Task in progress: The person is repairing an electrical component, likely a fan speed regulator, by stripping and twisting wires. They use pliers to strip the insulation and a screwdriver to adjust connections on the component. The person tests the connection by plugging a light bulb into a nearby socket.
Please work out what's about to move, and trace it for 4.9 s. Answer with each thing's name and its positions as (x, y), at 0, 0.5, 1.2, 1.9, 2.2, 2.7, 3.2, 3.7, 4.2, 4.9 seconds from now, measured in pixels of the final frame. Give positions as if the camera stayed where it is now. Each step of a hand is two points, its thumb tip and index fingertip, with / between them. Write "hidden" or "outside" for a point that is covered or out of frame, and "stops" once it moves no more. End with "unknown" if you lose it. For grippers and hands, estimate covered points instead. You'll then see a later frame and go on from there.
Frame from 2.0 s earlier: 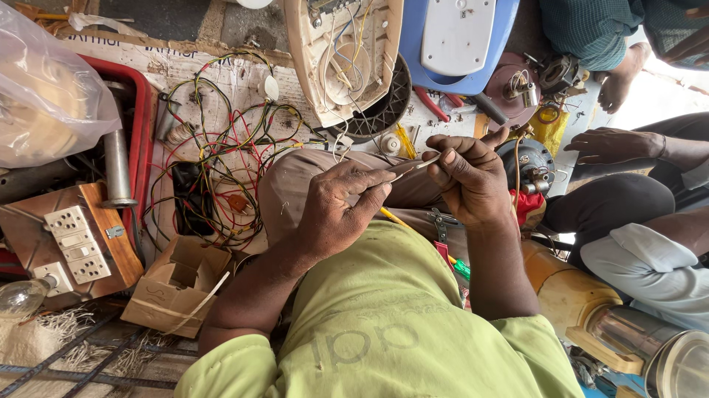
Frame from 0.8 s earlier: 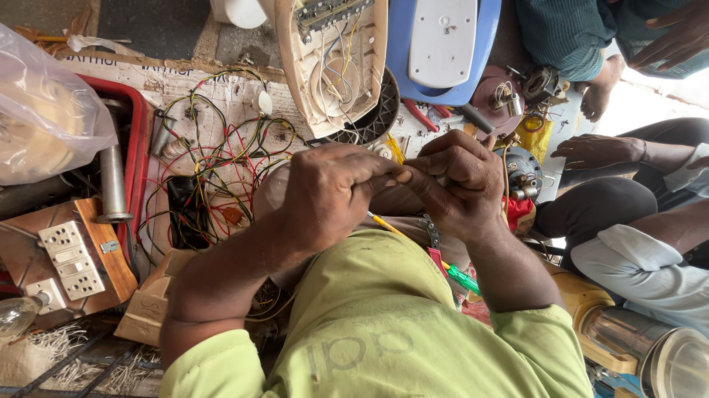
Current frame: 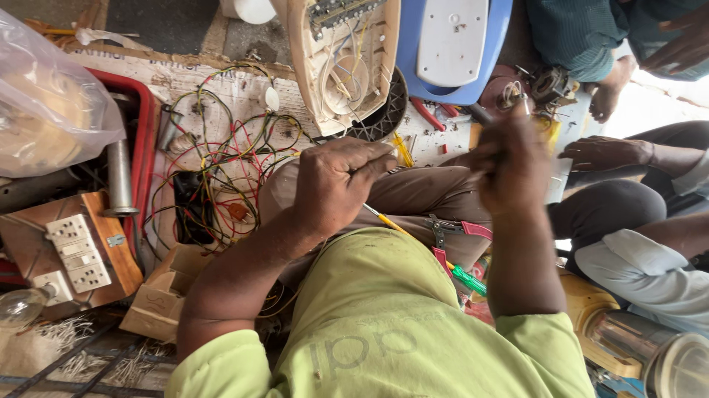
white insulating sleeve: (524, 105) (418, 188) (450, 144) (429, 153) (426, 154) (424, 156) (421, 152) (455, 140) (442, 148) (434, 153)
knotted white wire: (392, 150) (402, 161) (399, 159) (398, 156) (392, 154) (391, 157) (361, 127) (352, 141) (352, 142) (358, 134)
left hand: (391, 161)/(389, 146) (394, 169)/(395, 158) (403, 172)/(399, 154) (408, 164)/(402, 150) (404, 159)/(400, 147) (401, 158)/(400, 153) (394, 158)/(396, 158) (398, 175)/(401, 162) (398, 174)/(404, 160) (395, 166)/(395, 153)
right hand: (503, 113)/(485, 135) (426, 146)/(412, 163) (456, 148)/(457, 132) (441, 154)/(435, 139) (423, 164)/(416, 152) (416, 166)/(412, 159) (446, 157)/(438, 142) (456, 140)/(449, 129) (445, 151)/(438, 132) (428, 158)/(426, 143)

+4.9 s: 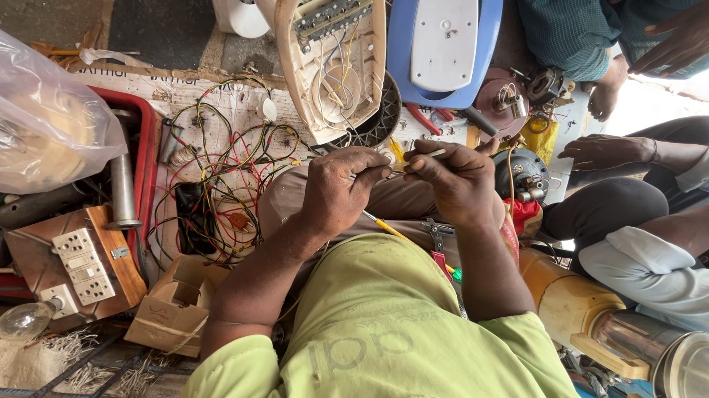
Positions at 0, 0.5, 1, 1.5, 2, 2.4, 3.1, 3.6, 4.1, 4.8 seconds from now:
white insulating sleeve: (427, 156) (422, 159) (426, 146) (383, 187) hidden hidden hidden hidden hidden hidden
knotted white wire: (350, 140) (354, 139) (348, 141) (332, 154) (325, 149) (334, 148) (335, 151) (336, 154) (342, 148) (335, 151)
thin gray fan wire: hidden hidden (360, 131) (360, 131) (360, 131) (370, 145) (369, 146) (369, 148) (382, 144) (373, 145)
left hand: (388, 170)/(387, 158) (381, 165)/(386, 151) (379, 171)/(382, 154) (370, 190)/(378, 179) (352, 171)/(352, 158) (381, 178)/(380, 167) (380, 189)/(383, 172) (391, 181)/(391, 176) stops
right hand: (421, 161)/(419, 146) (401, 169)/(402, 158) (434, 165)/(430, 148) (399, 194)/(395, 194) (384, 165)/(380, 173) (392, 184)/(389, 177) (398, 182)/(397, 174) (403, 177)/(409, 173) (408, 174)/(409, 166) (401, 180)/(397, 178)

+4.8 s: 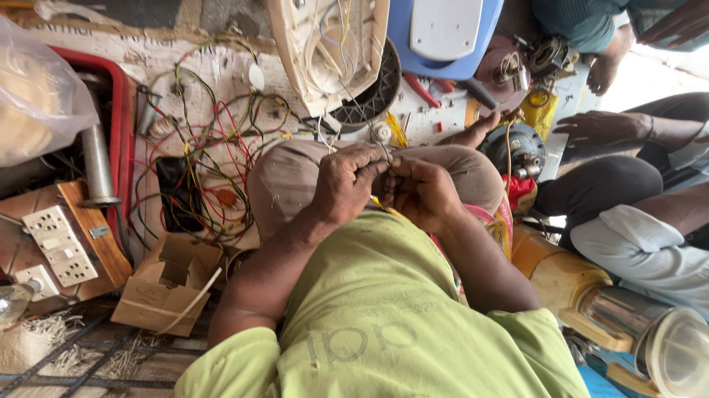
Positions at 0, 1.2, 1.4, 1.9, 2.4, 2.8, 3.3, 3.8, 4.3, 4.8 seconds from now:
knotted white wire: (328, 133) (325, 133) (325, 132) (327, 134) (326, 129) (327, 127) (325, 130) (359, 118) (323, 153) (326, 152)
thin gray fan wire: (371, 128) (365, 128) (364, 126) (365, 129) (367, 126) (368, 123) (365, 129) (363, 136) (361, 144) (360, 144)
left hand: (384, 164)/(388, 156) (381, 167)/(384, 159) (380, 168)/(382, 159) (379, 167)/(381, 159) (380, 166)/(382, 160) (380, 165)/(382, 158) (379, 169)/(381, 161) (408, 162)/(413, 152) (372, 193)/(373, 184) (375, 194)/(374, 188)
right hand: (398, 165)/(394, 163) (394, 170)/(390, 168) (390, 177)/(391, 165) (396, 169)/(388, 174) (392, 169)/(390, 174) (393, 178)/(399, 166) (389, 187)/(391, 174) (442, 154)/(434, 163) (395, 158)/(391, 174) (396, 165)/(392, 168)

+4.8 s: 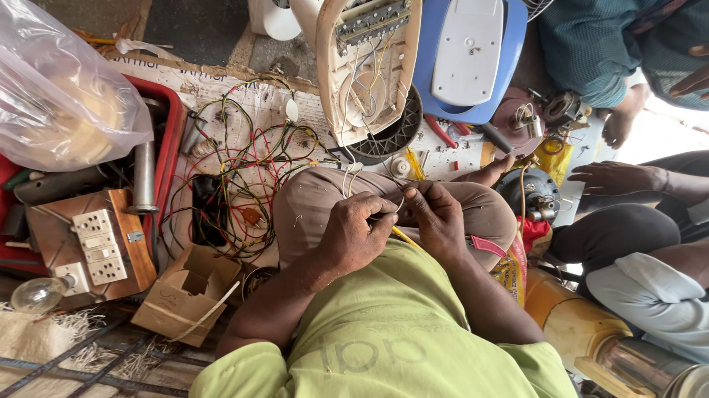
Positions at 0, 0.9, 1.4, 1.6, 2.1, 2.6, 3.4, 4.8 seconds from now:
white insulating sleeve: (400, 205) (395, 199) (408, 186) (398, 185) (404, 184) (397, 200) (425, 124) (398, 110)
knotted white wire: (351, 175) (348, 166) (361, 162) (360, 161) (352, 174) (362, 174) (367, 180) (364, 181)
thin gray fan wire: (383, 167) (388, 151) (399, 139) (398, 141) (395, 144) (387, 157) hidden hidden
left hand: (393, 215)/(393, 209) (388, 212)/(387, 204) (361, 189)/(371, 176) (380, 193)/(376, 173) (374, 223)/(371, 206) (384, 234)/(384, 226) (406, 131)/(399, 131) (392, 111)/(392, 99)
right hand: (414, 191)/(410, 193) (408, 181)/(398, 182) (436, 172)/(419, 169) (402, 205)/(390, 191) (410, 184)/(402, 189) (400, 195)/(399, 202) (437, 137)/(434, 130) (403, 116)/(402, 108)

